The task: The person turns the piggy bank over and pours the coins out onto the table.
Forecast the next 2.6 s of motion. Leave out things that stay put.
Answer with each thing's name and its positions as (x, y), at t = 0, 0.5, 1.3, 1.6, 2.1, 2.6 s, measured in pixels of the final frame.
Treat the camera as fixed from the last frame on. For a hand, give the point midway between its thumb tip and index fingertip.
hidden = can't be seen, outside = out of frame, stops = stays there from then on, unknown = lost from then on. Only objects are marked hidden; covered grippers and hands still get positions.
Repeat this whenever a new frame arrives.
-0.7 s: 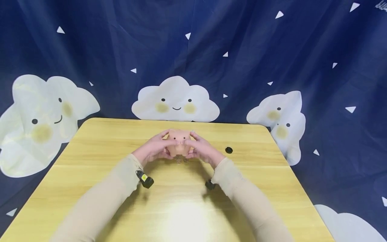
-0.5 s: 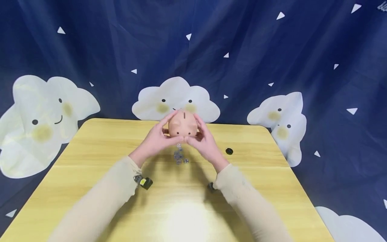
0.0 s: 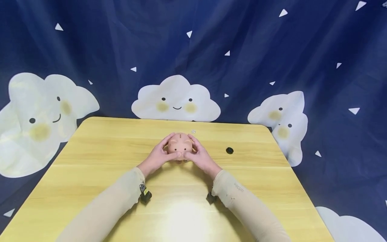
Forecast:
pink piggy bank: (180, 146) (182, 120) (178, 146) (179, 142) (179, 144) (178, 128)
right hand: (184, 143) (187, 123) (183, 142) (184, 133) (184, 141) (183, 125)

